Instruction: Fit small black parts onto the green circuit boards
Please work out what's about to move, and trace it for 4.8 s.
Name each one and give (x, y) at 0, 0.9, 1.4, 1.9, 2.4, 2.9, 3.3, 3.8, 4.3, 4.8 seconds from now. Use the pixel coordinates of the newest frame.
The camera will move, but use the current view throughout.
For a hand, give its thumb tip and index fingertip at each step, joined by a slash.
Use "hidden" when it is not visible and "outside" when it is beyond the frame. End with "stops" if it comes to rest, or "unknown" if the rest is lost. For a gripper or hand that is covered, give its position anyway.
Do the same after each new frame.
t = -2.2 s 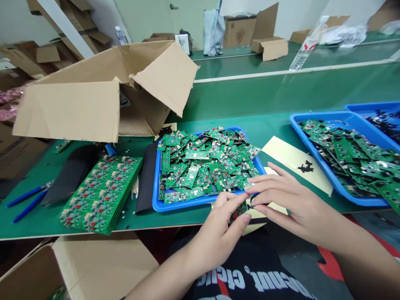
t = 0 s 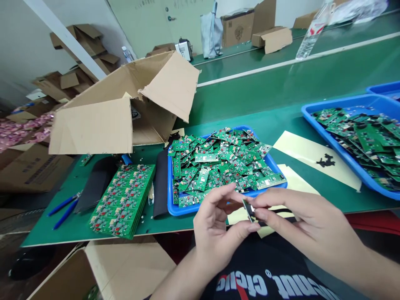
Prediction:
small green circuit board: (249, 212) (250, 219) (249, 228) (249, 222) (256, 206) (251, 203) (251, 207) (248, 203) (248, 211) (250, 211)
thin black foam strip: (252, 210) hidden hidden (264, 195) (270, 214) (321, 246) (319, 230) (287, 247) (275, 204) (259, 198)
left hand: (260, 229)/(242, 189) (251, 215)/(251, 194) (250, 216)/(258, 212) (261, 215)/(256, 206) (249, 211)/(259, 202) (243, 204)/(246, 195) (246, 211)/(250, 196) (251, 214)/(251, 194) (241, 204)/(245, 191) (241, 202)/(245, 193)
right hand: (258, 207)/(251, 217) (264, 200)/(254, 202) (273, 200)/(253, 204) (277, 205)/(256, 199) unknown

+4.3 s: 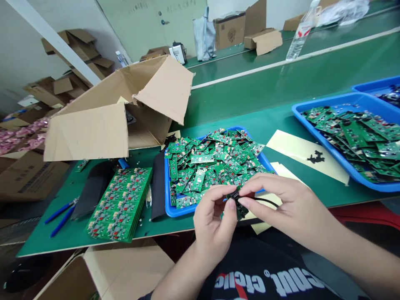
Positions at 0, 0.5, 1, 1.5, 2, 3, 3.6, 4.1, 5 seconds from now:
small green circuit board: (239, 208) (242, 209) (241, 195) (237, 206) (240, 205) (241, 198) (301, 147) hidden hidden
thin black foam strip: (264, 201) (251, 196) (254, 194) (273, 202) (265, 207) (268, 203) hidden hidden outside
left hand: (234, 202)/(236, 189) (235, 200)/(237, 192) (239, 192)/(241, 190) (229, 196)/(224, 186) (231, 195)/(231, 190) (230, 186)/(229, 184) (199, 158)/(200, 153) (209, 161)/(203, 153) (361, 225)/(352, 220)
right hand: (245, 195)/(242, 204) (244, 193)/(243, 202) (246, 188)/(248, 199) (252, 205)/(254, 203) (250, 208)/(248, 204) (249, 198)/(246, 194) (305, 151)/(308, 148) (358, 112)/(365, 104) outside

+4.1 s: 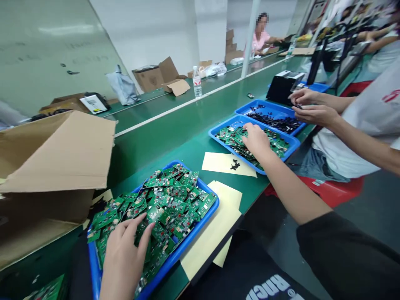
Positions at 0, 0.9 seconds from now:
left hand: (153, 224)/(147, 215) (265, 231)/(263, 225)
right hand: (242, 135)/(243, 130) (280, 242)/(267, 211)

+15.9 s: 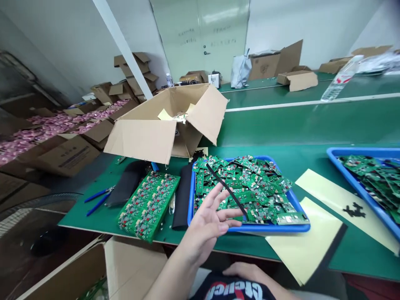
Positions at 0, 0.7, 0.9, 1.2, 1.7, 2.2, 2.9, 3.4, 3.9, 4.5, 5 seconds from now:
thin black foam strip: (227, 189) (264, 256) (278, 253) (347, 243) (366, 272) (320, 206) (298, 208) (296, 217) (299, 221) (299, 219) (286, 208)
small green circuit board: hidden hidden hidden hidden hidden (270, 191) (279, 209) (276, 219) (279, 221) stops
left hand: (229, 227)/(223, 184) outside/(258, 246) outside/(275, 248) (266, 245)/(265, 223) (246, 200)/(249, 195) (274, 191)/(267, 187) (289, 204)/(296, 193) (283, 205)/(294, 201) (286, 211)/(295, 203) (286, 207)/(297, 203) (282, 207)/(296, 207)
right hand: outside/(220, 287) (257, 238)/(254, 236) (282, 239)/(279, 242) (360, 238)/(351, 244) (343, 243)/(338, 254) (328, 209)/(325, 217) (296, 208)/(294, 217) (294, 216)/(301, 234) (298, 221)/(305, 240) (297, 217)/(302, 237) (303, 212)/(298, 219)

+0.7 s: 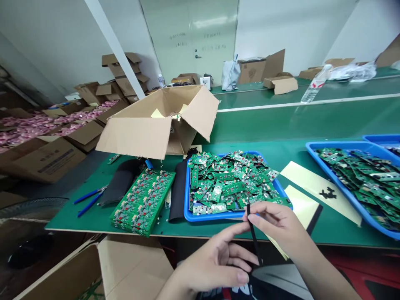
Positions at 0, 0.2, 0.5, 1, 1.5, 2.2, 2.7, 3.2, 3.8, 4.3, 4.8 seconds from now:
thin black foam strip: (252, 231) (264, 227) (316, 211) (332, 236) (297, 188) (280, 189) (278, 196) (281, 199) (280, 198) (270, 190) (273, 195)
small green circuit board: hidden hidden hidden hidden (257, 179) (264, 191) (262, 199) (265, 201) (265, 201) (264, 202) (269, 204)
left hand: (248, 288)/(247, 226) (255, 265)/(262, 223) (254, 223)/(254, 206) (237, 190)/(240, 186) (260, 178)/(254, 176) (272, 186)/(278, 177) (267, 187)/(276, 184) (269, 192)/(277, 185) (270, 188)/(279, 185) (266, 189)/(278, 189) (274, 195)/(277, 215)
right hand: (246, 216)/(244, 217) (267, 215)/(265, 218) (324, 206)/(319, 212) (316, 216)/(313, 225) (303, 189)/(301, 196) (278, 189)/(276, 198) (276, 196)/(282, 210) (279, 198)/(285, 214) (278, 196)/(283, 212) (283, 191)/(280, 198) (279, 191)/(279, 199)

